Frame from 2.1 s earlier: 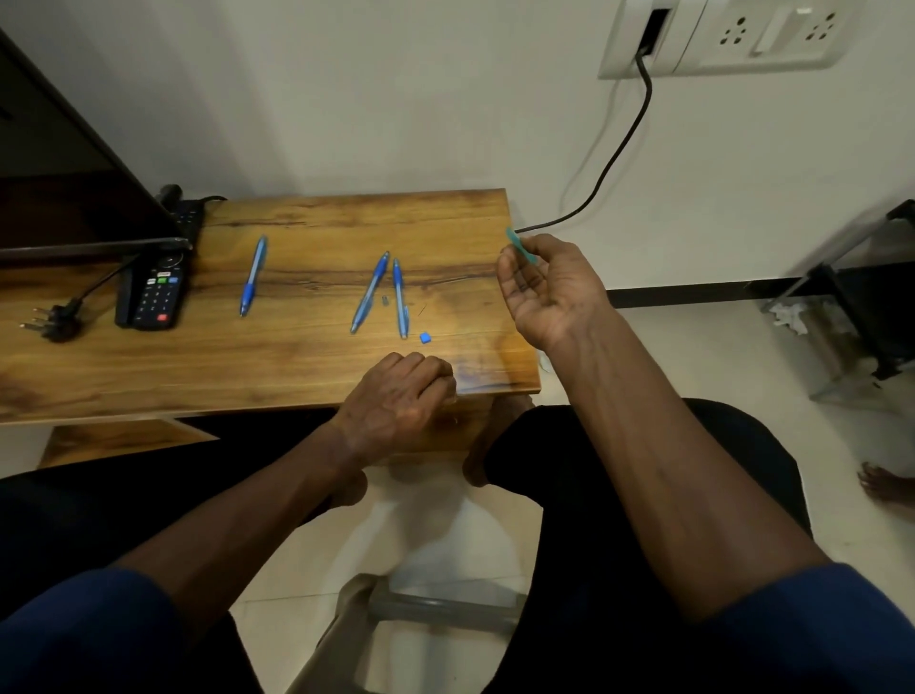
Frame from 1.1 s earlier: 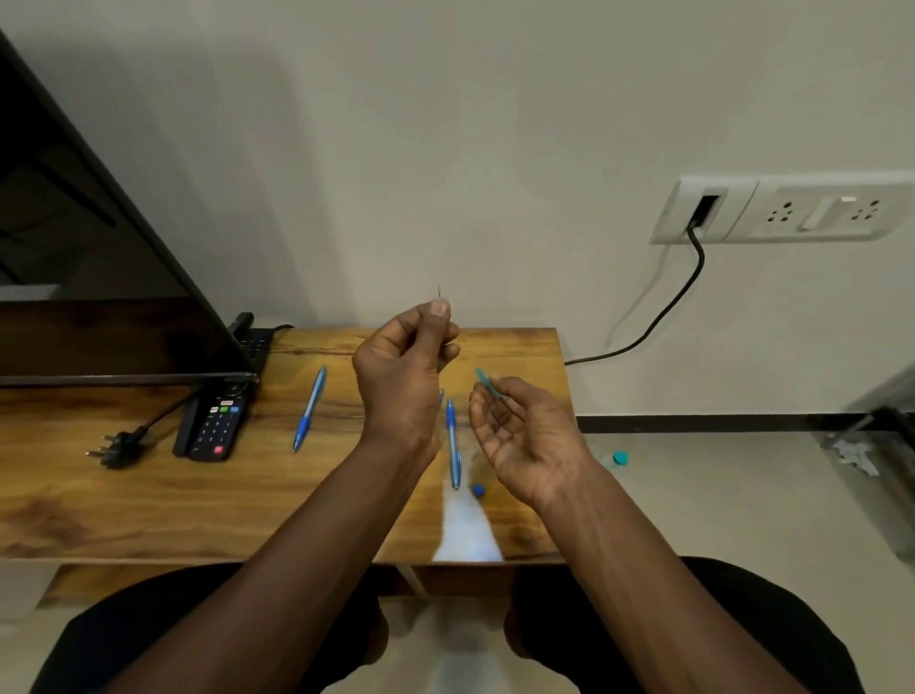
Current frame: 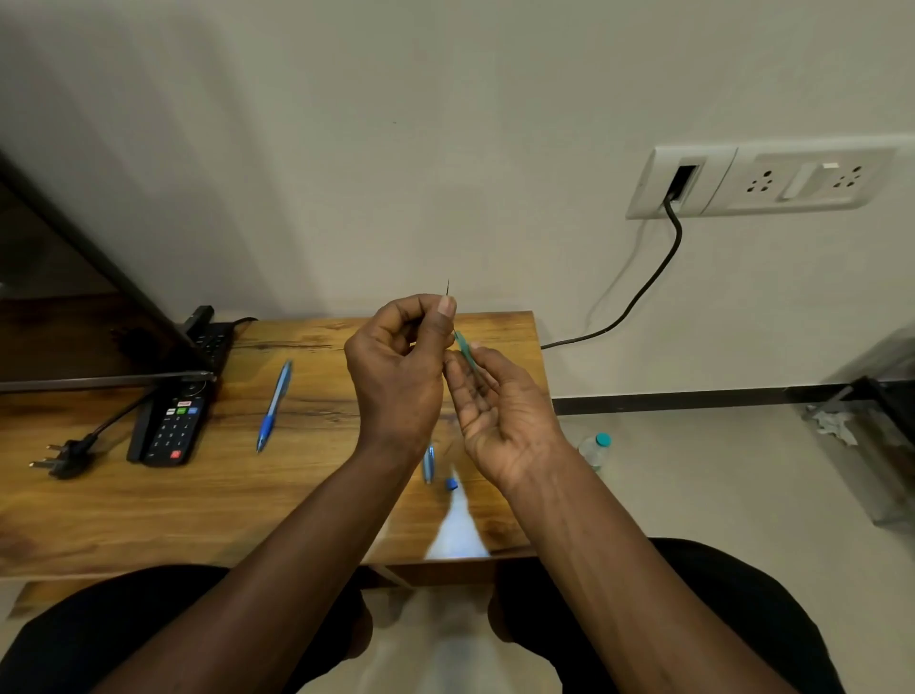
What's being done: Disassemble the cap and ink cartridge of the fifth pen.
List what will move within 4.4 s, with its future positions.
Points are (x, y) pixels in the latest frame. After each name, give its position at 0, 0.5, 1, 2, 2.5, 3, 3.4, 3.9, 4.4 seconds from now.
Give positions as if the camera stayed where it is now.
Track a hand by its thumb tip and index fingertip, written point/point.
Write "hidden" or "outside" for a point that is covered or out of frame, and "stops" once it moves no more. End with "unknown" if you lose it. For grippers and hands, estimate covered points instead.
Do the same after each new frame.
teal pencil lead case: (467, 353) (476, 348) (484, 348) (465, 357) (463, 359) (466, 360) (443, 357) (442, 356) (450, 354)
left hand: (442, 305)/(446, 308) (454, 316)/(456, 312) (460, 328)/(463, 339) (438, 364)/(431, 373) (448, 357)/(440, 367) (441, 323)/(434, 359) (390, 431)/(379, 423) (383, 433)/(383, 423) (380, 428)/(377, 428)
right hand: (460, 350)/(458, 352) (470, 345)/(467, 344) (478, 345)/(480, 347) (467, 353)/(480, 345) (461, 357)/(466, 351) (457, 356)/(459, 357) (433, 354)/(434, 353) (435, 354)/(437, 355) (443, 352)/(443, 352)

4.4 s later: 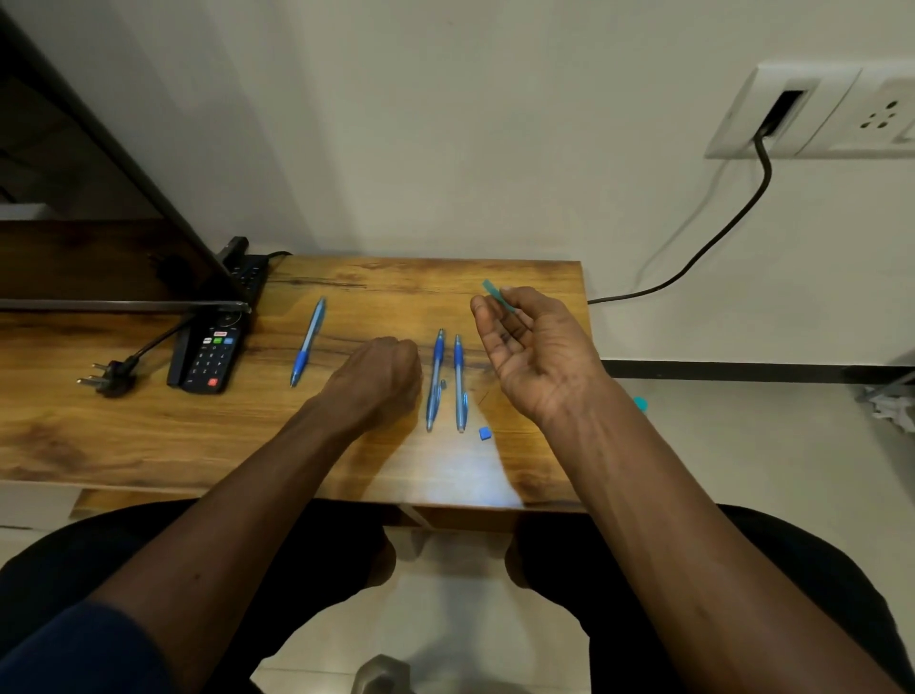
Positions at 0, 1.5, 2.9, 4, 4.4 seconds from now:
teal pencil lead case: (497, 296) (477, 302) (507, 288) (498, 281) (484, 283)
left hand: (414, 372)/(411, 372) (454, 286)/(457, 274) (419, 343)/(415, 342) (461, 259)/(474, 256) (450, 255)/(470, 263)
right hand: (490, 293)/(490, 294) (471, 298)/(475, 301) (500, 288)/(504, 292) (492, 279)/(497, 284) (481, 282)/(487, 288)

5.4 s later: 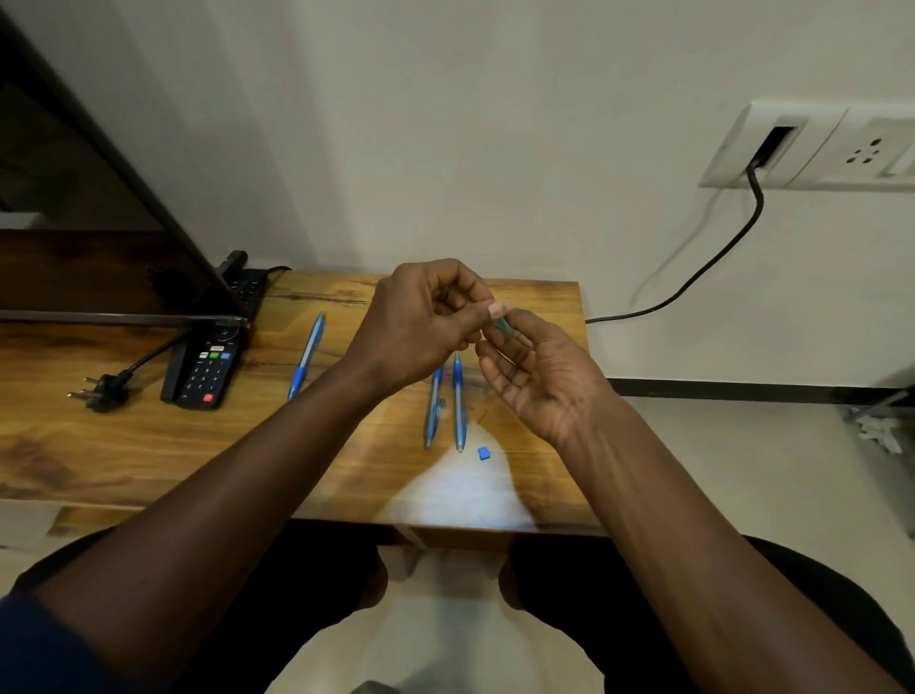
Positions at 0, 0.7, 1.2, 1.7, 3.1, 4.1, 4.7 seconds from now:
teal pencil lead case: (503, 325) (545, 349) (535, 349) (505, 339) (495, 343) (485, 343) (501, 354)
small blue case cap: (483, 452) (487, 453) (495, 354) (491, 336) (485, 338) hidden hidden
left hand: (499, 307)/(487, 305) (488, 454)/(496, 439) (484, 345)/(490, 346) (475, 331)/(487, 319) (475, 335)/(487, 324) (473, 320)/(477, 316) (486, 348)/(505, 335)
right hand: (493, 306)/(491, 317) (543, 347)/(547, 348) (534, 344)/(538, 348) (504, 335)/(505, 342) (492, 337)/(493, 348) (481, 337)/(483, 347) (497, 345)/(494, 353)

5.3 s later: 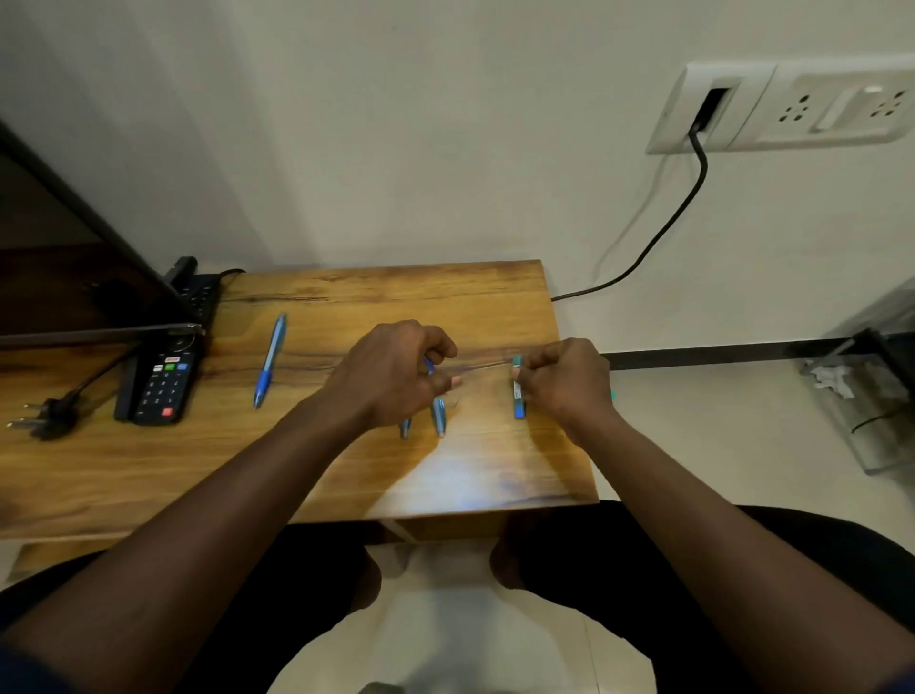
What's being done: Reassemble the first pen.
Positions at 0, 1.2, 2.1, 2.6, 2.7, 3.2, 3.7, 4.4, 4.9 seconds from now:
blue mechanical pencil: (436, 399) (439, 413) (426, 366) (420, 429) (414, 433) (428, 477) (427, 474) (386, 362) (370, 363)
left hand: (460, 368)/(455, 341) (444, 403)/(458, 398) (426, 362)/(437, 341) (423, 422)/(434, 394) (418, 424)/(430, 395) (429, 469)/(438, 440) (430, 467)/(439, 441) (393, 356)/(406, 335) (393, 327)/(406, 312)
right hand: (512, 368)/(518, 370) (454, 404)/(452, 389) (463, 473)/(453, 413) (452, 514)/(463, 436) (454, 512)/(462, 441) (467, 516)/(466, 491) (474, 521)/(471, 505) (465, 328)/(449, 326) (429, 264)/(423, 264)

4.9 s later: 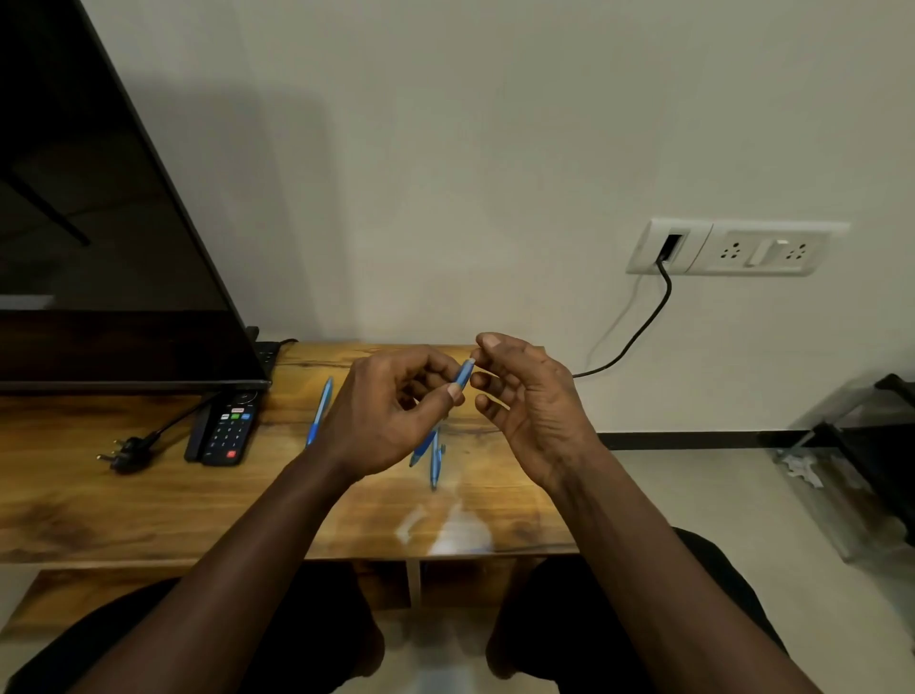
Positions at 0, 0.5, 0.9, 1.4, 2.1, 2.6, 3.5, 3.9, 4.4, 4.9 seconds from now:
blue mechanical pencil: (445, 408) (442, 405) (440, 406) (437, 402) (442, 399) (468, 391) (510, 377) (479, 348) (437, 359) (416, 363)
left hand: (454, 386)/(462, 376) (450, 382)/(456, 373) (448, 382)/(455, 372) (445, 380)/(452, 370) (446, 379)/(455, 363) (445, 379)/(447, 377) (458, 375)/(460, 369) (451, 322)/(457, 311) (413, 344)/(418, 339) (396, 360)/(400, 349)
right hand: (484, 344)/(478, 344) (482, 344)/(470, 345) (476, 347)/(468, 345) (471, 352)/(461, 348) (462, 361)/(458, 347) (471, 360)/(475, 359) (500, 337)/(494, 331) (470, 338)/(475, 336) (426, 357)/(429, 344) (406, 362)/(411, 342)

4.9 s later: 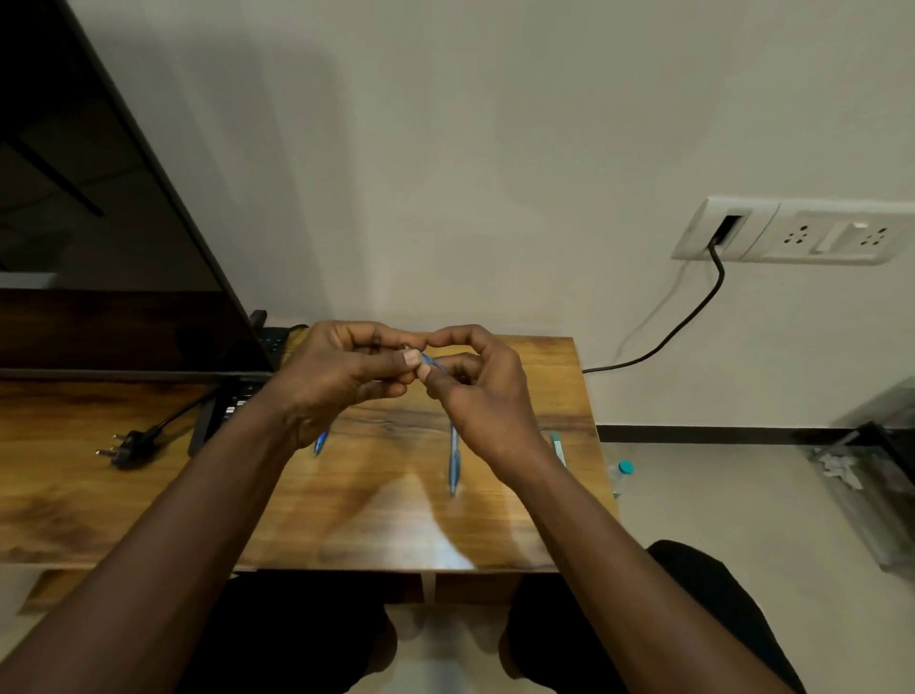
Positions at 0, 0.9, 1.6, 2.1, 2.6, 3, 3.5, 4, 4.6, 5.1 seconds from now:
blue mechanical pencil: (436, 366) (553, 349) (585, 349) (582, 345) (556, 339) (554, 332) (561, 324) (567, 317) (567, 306) (552, 297)
left hand: (414, 363)/(418, 349) (513, 369)/(513, 365) (543, 365)/(540, 356) (540, 363)/(538, 353) (512, 361)/(509, 349) (513, 352)/(510, 345) (519, 336)/(518, 331) (523, 324)/(521, 324) (524, 307)/(521, 309) (504, 301)/(502, 301)
right hand: (425, 365)/(431, 342) (608, 325)/(597, 353) (640, 330)/(626, 351) (636, 325)/(626, 346) (613, 315)/(599, 340) (616, 310)/(599, 333) (630, 307)/(605, 324) (630, 302)/(608, 316) (637, 295)/(611, 307) (624, 285)/(600, 297)

